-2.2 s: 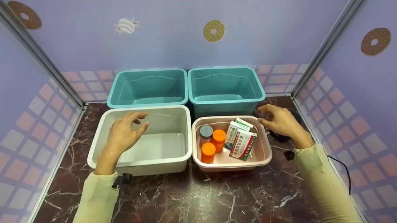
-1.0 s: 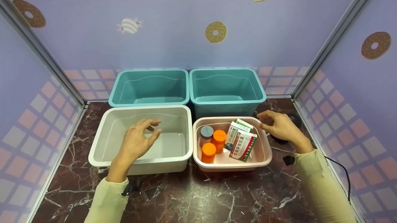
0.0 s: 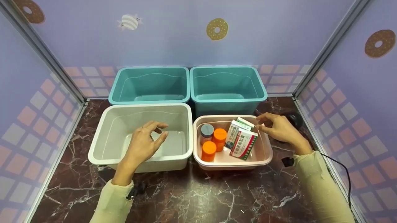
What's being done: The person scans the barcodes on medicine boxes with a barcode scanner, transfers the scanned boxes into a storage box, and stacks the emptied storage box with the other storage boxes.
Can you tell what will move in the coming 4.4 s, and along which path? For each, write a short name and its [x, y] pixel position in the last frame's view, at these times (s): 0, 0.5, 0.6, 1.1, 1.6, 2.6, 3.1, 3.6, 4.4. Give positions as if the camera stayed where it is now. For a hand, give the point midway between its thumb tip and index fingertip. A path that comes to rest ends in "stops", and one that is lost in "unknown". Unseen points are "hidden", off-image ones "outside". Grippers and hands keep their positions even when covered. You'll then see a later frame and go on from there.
left hand: [167, 127] [170, 131] [170, 131] [176, 136] [182, 139] [199, 149] [204, 153] [208, 159] [212, 165]
right hand: [254, 121] [252, 123] [252, 124] [251, 125] [250, 126] [251, 129] [251, 130] stops

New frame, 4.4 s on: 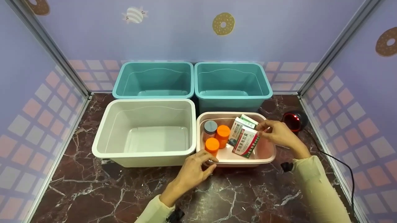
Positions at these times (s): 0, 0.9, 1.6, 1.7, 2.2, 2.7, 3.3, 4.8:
white medicine box with red and green stripes: [246, 142] [246, 144] [246, 144] [246, 144] [247, 141] [249, 136] [253, 133] [265, 124]
right hand: [256, 130] [252, 133] [249, 135] [249, 135] [251, 132] [255, 129] [260, 125] [276, 118]

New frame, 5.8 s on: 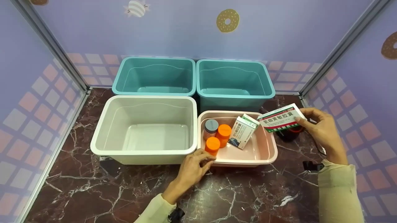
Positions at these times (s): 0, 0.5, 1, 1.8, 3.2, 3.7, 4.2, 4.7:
white medicine box with red and green stripes: [282, 118] [287, 117] [290, 118] [290, 123] [287, 134] stops
right hand: [294, 113] [300, 113] [302, 113] [299, 117] [294, 125] [297, 127] stops

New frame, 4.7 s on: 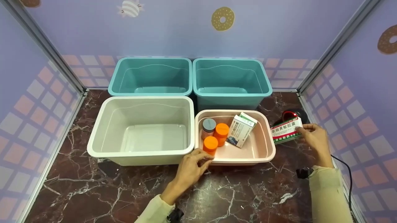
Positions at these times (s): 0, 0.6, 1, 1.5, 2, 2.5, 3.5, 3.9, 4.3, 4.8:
white medicine box with red and green stripes: [287, 131] [285, 131] [285, 131] [285, 131] [285, 130] [286, 126] [288, 114] [286, 109] [285, 104] [284, 98]
right hand: [296, 125] [295, 126] [293, 125] [292, 125] [294, 124] [297, 121] [300, 110] [297, 104] [296, 99] [296, 92]

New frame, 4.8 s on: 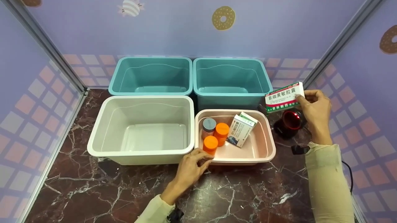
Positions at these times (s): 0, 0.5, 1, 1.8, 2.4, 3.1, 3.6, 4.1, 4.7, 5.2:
white medicine box with red and green stripes: [285, 97] [282, 91] [277, 85] [271, 77] [264, 78] [259, 80] [255, 82] [255, 83] [247, 86] [247, 86]
right hand: [297, 92] [294, 86] [289, 81] [281, 74] [273, 74] [267, 75] [262, 76] [260, 78] stops

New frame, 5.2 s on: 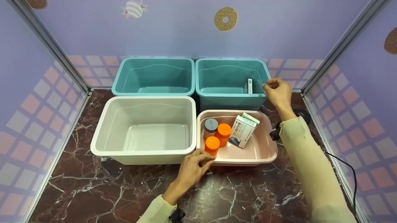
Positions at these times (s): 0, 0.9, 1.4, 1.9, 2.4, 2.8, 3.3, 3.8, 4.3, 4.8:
right hand: [263, 82] [263, 86] [264, 92] [264, 98] [260, 107] [258, 115] [255, 121] [253, 123] [252, 125] [249, 127]

